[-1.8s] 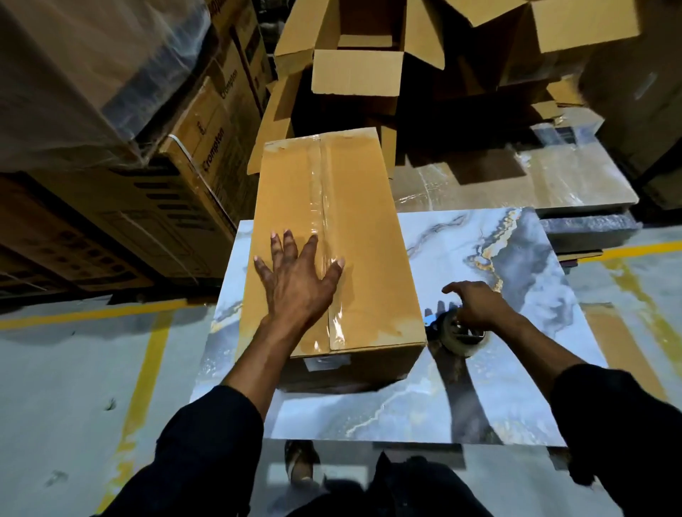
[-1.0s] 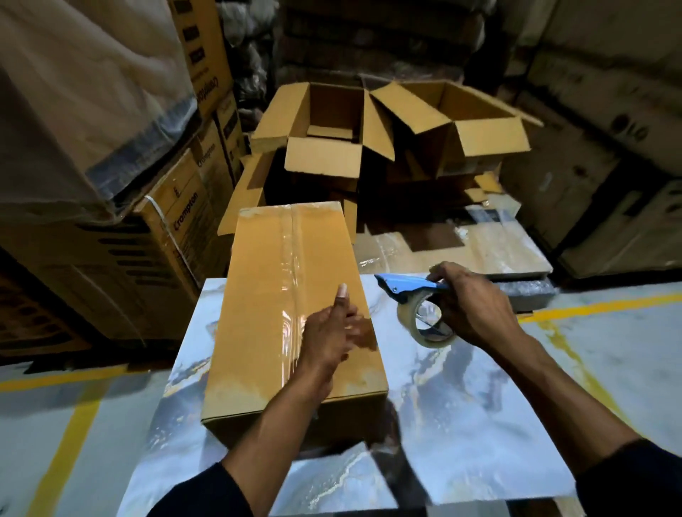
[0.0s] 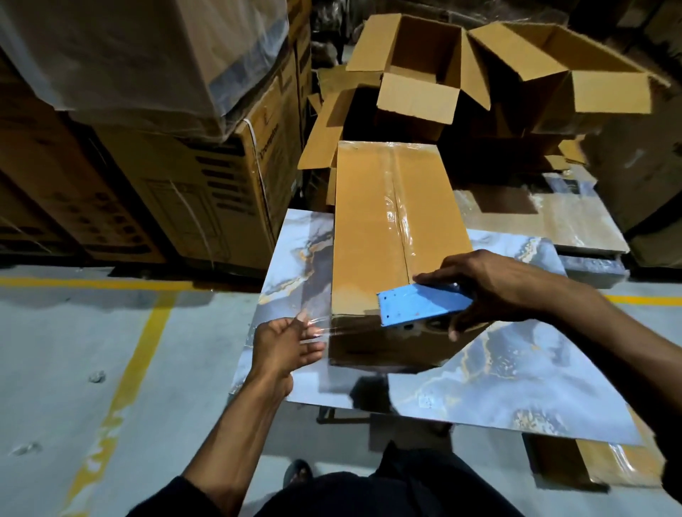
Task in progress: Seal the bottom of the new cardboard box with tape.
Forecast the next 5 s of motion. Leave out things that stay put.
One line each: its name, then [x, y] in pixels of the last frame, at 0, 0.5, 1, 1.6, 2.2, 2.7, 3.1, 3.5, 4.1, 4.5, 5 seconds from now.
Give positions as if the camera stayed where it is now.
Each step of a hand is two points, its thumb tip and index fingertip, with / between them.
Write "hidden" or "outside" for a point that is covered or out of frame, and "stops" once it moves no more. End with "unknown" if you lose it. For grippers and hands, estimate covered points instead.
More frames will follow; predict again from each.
blue tape dispenser with roll: [426, 309] [423, 309] [424, 302] [425, 299] [418, 305] [501, 308] [506, 313] [561, 314] [549, 329] [568, 326] [538, 366]
left hand: [307, 310]/[314, 326] [315, 308]/[315, 325] [329, 316]/[329, 327] [330, 318]/[334, 342] [384, 314]/[366, 279] [384, 355]/[365, 300] [484, 364]/[457, 301] [489, 372]/[465, 307] [488, 349]/[462, 317] [486, 341]/[463, 318] [498, 341]/[470, 320]
right hand: [444, 335]/[412, 271] [436, 320]/[409, 272] [438, 305]/[404, 265] [435, 305]/[404, 267] [423, 320]/[398, 288] [500, 306]/[493, 302] [531, 323]/[491, 299] [595, 324]/[552, 294] [582, 346]/[543, 312] [611, 359]/[565, 315] [561, 367]/[535, 345]

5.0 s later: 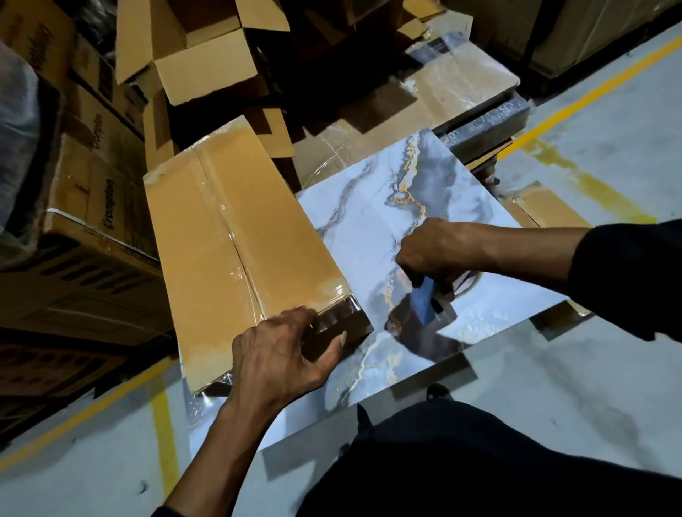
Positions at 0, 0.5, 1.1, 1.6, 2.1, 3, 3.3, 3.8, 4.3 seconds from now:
blue tape dispenser with roll: [435, 294] [427, 284] [411, 278] stops
left hand: [340, 332]/[316, 317] [401, 328]/[367, 303] [353, 273]/[360, 268] [346, 287]/[361, 262] [366, 309]/[358, 281] [189, 347]/[205, 323] [184, 394]/[207, 348] [201, 406]/[211, 344] [217, 388]/[219, 335]
right hand: [446, 291]/[419, 278] [429, 276]/[410, 279] [396, 284]/[377, 248] [327, 357]/[356, 301] [351, 374]/[358, 331] [222, 369]/[238, 321] [263, 367]/[256, 328] [267, 358]/[232, 332] [250, 395]/[227, 334]

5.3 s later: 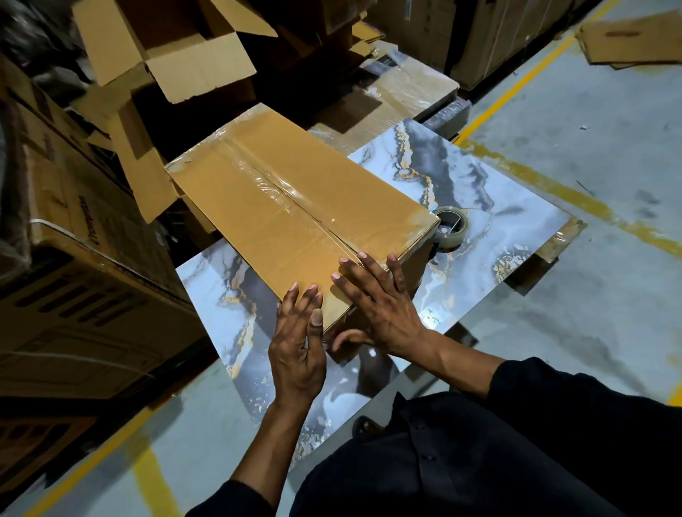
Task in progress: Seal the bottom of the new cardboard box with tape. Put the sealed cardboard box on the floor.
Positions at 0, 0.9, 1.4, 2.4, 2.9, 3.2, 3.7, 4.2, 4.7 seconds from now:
taped brown cardboard box: [300, 213] [303, 223] [310, 225] [362, 182] [570, 52] outside outside [595, 87] [555, 144]
left hand: [315, 313]/[318, 293] [260, 241]/[227, 240] [264, 209]/[240, 230] [291, 158]/[266, 165] outside outside [652, 15]/[627, 19] [579, 82]/[555, 97] [560, 148]/[546, 160]
right hand: [332, 334]/[342, 267] [366, 188]/[372, 167] [332, 162]/[335, 167] [420, 107]/[400, 104] outside outside outside [633, 74]/[618, 67] [586, 137]/[573, 134]

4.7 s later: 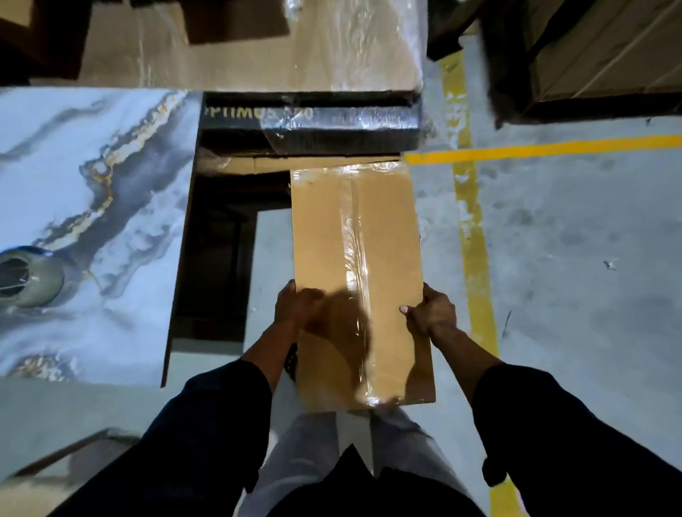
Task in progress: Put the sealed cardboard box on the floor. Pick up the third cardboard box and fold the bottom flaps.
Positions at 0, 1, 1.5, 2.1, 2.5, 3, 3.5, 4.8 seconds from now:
taped brown cardboard box: [359, 282] [358, 282] [277, 243] stops
left hand: [323, 296]/[315, 291] [316, 295]/[320, 293] [306, 310]/[306, 306] outside outside outside outside outside
right hand: [398, 308]/[413, 287] [392, 319]/[404, 294] [376, 318]/[381, 311] [111, 299]/[111, 293] outside outside outside outside

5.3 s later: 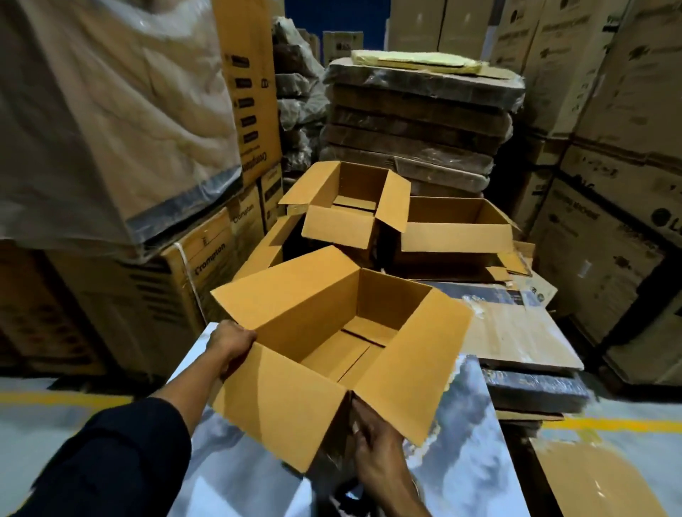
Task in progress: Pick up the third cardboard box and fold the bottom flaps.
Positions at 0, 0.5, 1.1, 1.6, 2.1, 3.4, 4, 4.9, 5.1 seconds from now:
brown cardboard box with scuffed flaps: [341, 346] [308, 347] [301, 356] [296, 357] [304, 384] [292, 385] [285, 379] [314, 354] [306, 353]
left hand: [255, 335]/[250, 347] [337, 381]/[325, 363] [269, 389]/[268, 393] [191, 392]/[196, 379] [142, 397]/[116, 406] [279, 388]/[254, 378] [303, 384]/[273, 393] [280, 365]/[270, 341] [270, 362]/[261, 339]
right hand: [357, 419]/[350, 395] [354, 385]/[338, 369] [334, 377]/[338, 376] [292, 380]/[306, 379] [249, 390]/[262, 390] [365, 415]/[405, 375] [378, 457]/[358, 399] [355, 357]/[355, 324] [350, 363]/[349, 347]

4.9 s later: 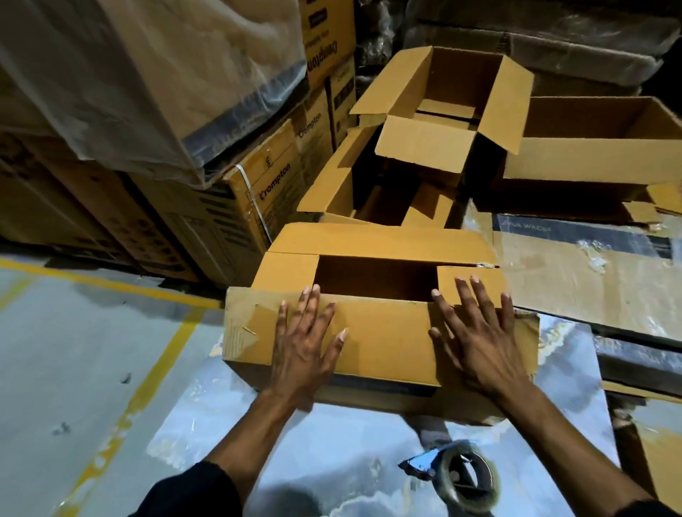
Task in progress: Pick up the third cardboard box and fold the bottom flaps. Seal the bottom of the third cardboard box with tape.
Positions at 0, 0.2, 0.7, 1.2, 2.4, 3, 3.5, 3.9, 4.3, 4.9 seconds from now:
blue tape dispenser with roll: [458, 475] [458, 475] [458, 475] [458, 475] [458, 475] [458, 475] [452, 488] [438, 497] [406, 432] [307, 308]
brown cardboard box with scuffed flaps: [384, 320] [363, 308] [323, 301] [321, 294] [378, 344] [400, 356] [411, 364] [409, 363] [373, 355] [266, 355]
left hand: [342, 330]/[332, 299] [332, 322]/[323, 290] [326, 321]/[319, 300] [326, 321]/[317, 300] [397, 352]/[390, 316] [481, 393]/[439, 329] [478, 384]/[439, 330] [458, 369]/[439, 331] [360, 330]/[351, 300] [219, 275]/[269, 294]
right hand: [435, 332]/[440, 291] [428, 336]/[427, 311] [323, 244]/[342, 234] [329, 225]/[341, 197] [451, 358]/[461, 328] [538, 438]/[530, 433] [479, 507]/[480, 463] [458, 488]/[454, 460] [425, 437]/[414, 395] [309, 295]/[302, 264]

